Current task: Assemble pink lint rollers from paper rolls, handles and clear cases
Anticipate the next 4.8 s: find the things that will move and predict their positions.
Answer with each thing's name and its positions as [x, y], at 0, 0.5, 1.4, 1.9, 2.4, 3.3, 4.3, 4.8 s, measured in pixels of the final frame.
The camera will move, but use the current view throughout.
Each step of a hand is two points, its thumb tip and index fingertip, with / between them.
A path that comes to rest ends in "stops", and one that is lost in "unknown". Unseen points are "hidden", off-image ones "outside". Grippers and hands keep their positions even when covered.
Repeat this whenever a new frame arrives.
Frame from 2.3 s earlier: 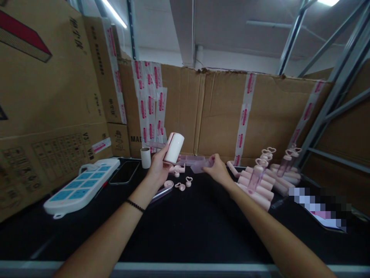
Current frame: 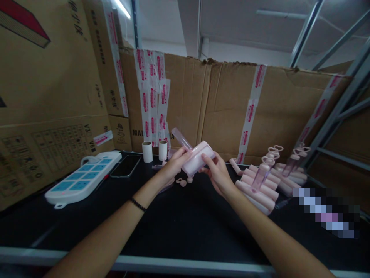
pink lint roller with clear handle: [197, 158] [186, 171] [191, 195] [198, 204] [198, 205] [200, 204] [236, 202] [249, 208]
clear roller case: [199, 161] [186, 180] [188, 203] [197, 211] [198, 212] [199, 211] [240, 216] [235, 205]
pink heart-loop cap: [190, 180] hidden hidden [201, 160] [201, 162] [201, 155] [246, 165] [264, 173]
left hand: [195, 152]/[194, 155] [189, 147]/[186, 151] [203, 159]/[198, 165] [206, 169]/[205, 170] [206, 168]/[207, 162] [202, 169]/[203, 165] [247, 180]/[244, 178] [270, 187]/[266, 180]
right hand: [203, 155]/[205, 154] [191, 180]/[196, 169] [193, 167]/[194, 170] [203, 150]/[201, 159] [200, 154]/[199, 161] [196, 154]/[197, 164] [268, 206]/[272, 207] [256, 222]/[282, 201]

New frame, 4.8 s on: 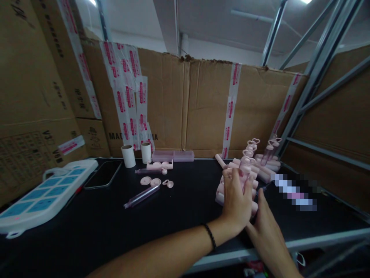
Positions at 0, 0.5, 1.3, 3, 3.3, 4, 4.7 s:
pink lint roller with clear handle: [234, 201] [234, 199] [231, 196] [211, 187] [209, 180] [203, 165] [201, 160]
clear roller case: [221, 200] [232, 207] [228, 203] [213, 195] [211, 188] hidden hidden
pink heart-loop cap: [245, 167] [241, 163] [241, 161] [216, 151] [213, 149] [207, 138] [204, 134]
pink roller frame: [221, 161] [221, 161] [221, 166] [188, 195] stops
pink lint roller with heart cap: [239, 189] [239, 189] [239, 189] [224, 184] [223, 179] [212, 161] [210, 161]
pink lint roller with heart cap: [242, 180] [242, 180] [242, 180] [234, 179] [233, 176] [223, 160] [220, 160]
left hand: [250, 179]/[246, 173] [213, 171]/[219, 159] [216, 164]/[218, 165] [224, 209]/[211, 177] [215, 195]/[206, 173] [209, 174]/[203, 162] [204, 167]/[199, 157]
right hand: [241, 213]/[261, 190] [231, 202]/[255, 186] [242, 210]/[261, 191] [240, 185]/[241, 180] [222, 192]/[228, 198] [212, 172]/[215, 175] [246, 180]/[258, 186]

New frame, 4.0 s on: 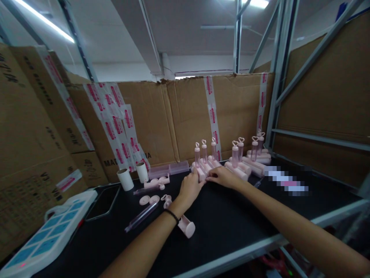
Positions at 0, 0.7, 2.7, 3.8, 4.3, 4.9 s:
white paper roll: [142, 172] [142, 172] [142, 172] [133, 168] [143, 177] [153, 174]
round pink end plug: [154, 199] [154, 199] [154, 199] [154, 199] [157, 204] [160, 204]
pink lint roller with heart cap: [235, 171] [235, 174] [222, 165] stops
left hand: [205, 181]/[198, 171] [201, 175]/[194, 166] [147, 195]/[154, 187] [124, 155]/[135, 161] [143, 163]/[147, 168] [160, 173]/[155, 167]
right hand: [208, 179]/[212, 181] [239, 180]/[251, 184] [239, 156]/[239, 154] [163, 198]/[160, 197] [157, 207]/[157, 205] [160, 205]/[164, 205]

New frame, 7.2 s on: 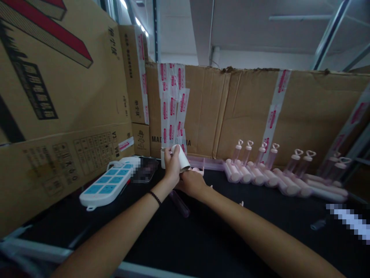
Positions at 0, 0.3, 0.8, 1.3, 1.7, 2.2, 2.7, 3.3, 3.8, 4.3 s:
white paper roll: [181, 158] [182, 158] [191, 158] [199, 159] [199, 161] [199, 162] [199, 164] [208, 171] [211, 166] [190, 161]
round pink end plug: [175, 148] [177, 149] [181, 151] [189, 153] [191, 152] [193, 154] [195, 154] [206, 158] hidden hidden
round pink end plug: hidden hidden [204, 166] [211, 164] [208, 170] [204, 172] [204, 177] [210, 187] [210, 181] [192, 169]
left hand: [180, 146]/[176, 148] [179, 145]/[178, 150] [189, 148]/[183, 149] [196, 150]/[192, 153] [199, 151]/[195, 152] [198, 152]/[196, 155] [200, 155]/[198, 158] [211, 159]/[211, 159] [214, 160]/[213, 158] [186, 152]/[190, 153]
right hand: [175, 183]/[182, 178] [184, 190]/[187, 183] [203, 171]/[204, 162] [212, 167]/[210, 159] [210, 170]/[204, 161] [211, 172]/[206, 172] [209, 176]/[210, 182] [200, 195]/[212, 148] [201, 184]/[213, 146] [216, 208]/[222, 202]

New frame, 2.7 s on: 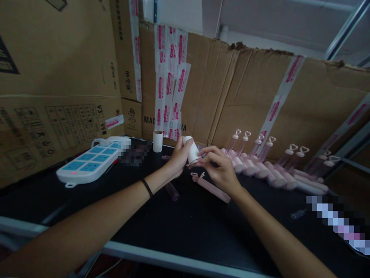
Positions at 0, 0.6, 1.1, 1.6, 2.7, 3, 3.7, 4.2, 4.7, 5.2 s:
white paper roll: [191, 150] [200, 157] [204, 152] [181, 146] [207, 155] [211, 158] [213, 157] [214, 158] [219, 158] [221, 158]
pink roller frame: [213, 189] [213, 189] [213, 189] [209, 188] [241, 159] [238, 162] [237, 161] [240, 162] [242, 163] [243, 162]
round pink end plug: [188, 139] [199, 143] hidden hidden hidden hidden hidden hidden hidden hidden
round pink end plug: [195, 162] [201, 173] [202, 168] [183, 155] hidden hidden hidden hidden hidden hidden
left hand: [193, 141]/[191, 143] [205, 145]/[204, 145] [208, 147]/[207, 145] [179, 136]/[183, 138] [208, 147]/[203, 144] [212, 149]/[207, 145] [214, 149]/[207, 142] [217, 151]/[211, 144] [227, 157]/[221, 143] [228, 158]/[225, 144]
right hand: [200, 162]/[201, 168] [189, 181]/[207, 133] [191, 170]/[209, 132] [204, 194]/[210, 189] [225, 149]/[222, 149] [224, 148]/[219, 147] [229, 144]/[217, 145] [230, 143]/[218, 145] [233, 140]/[223, 150] [234, 140]/[226, 150]

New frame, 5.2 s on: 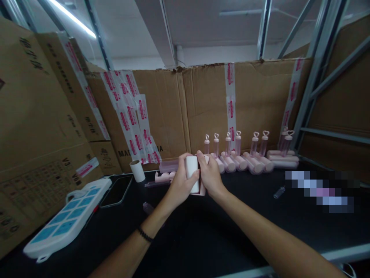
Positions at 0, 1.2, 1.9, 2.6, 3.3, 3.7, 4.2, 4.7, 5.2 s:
white paper roll: [193, 173] [187, 173] [165, 165] [146, 167] [168, 169] stops
pink roller frame: [202, 175] [197, 173] [174, 163] [151, 162] [177, 168] [179, 169] stops
clear handle tube: [148, 208] [148, 208] [148, 208] [154, 218] [196, 166] stops
left hand: [198, 171]/[192, 158] [191, 166]/[183, 151] [161, 156]/[170, 156] [143, 155]/[146, 156] [175, 161]/[170, 156] [179, 162]/[173, 158] [181, 162]/[174, 158] [180, 162]/[171, 155] [182, 164]/[173, 155]
right hand: [198, 153]/[197, 163] [202, 156]/[191, 150] [191, 164]/[186, 159] [160, 223]/[164, 216] [205, 170]/[202, 165] [204, 170]/[202, 166] [205, 171]/[202, 166] [205, 168]/[203, 171] [203, 169]/[202, 172]

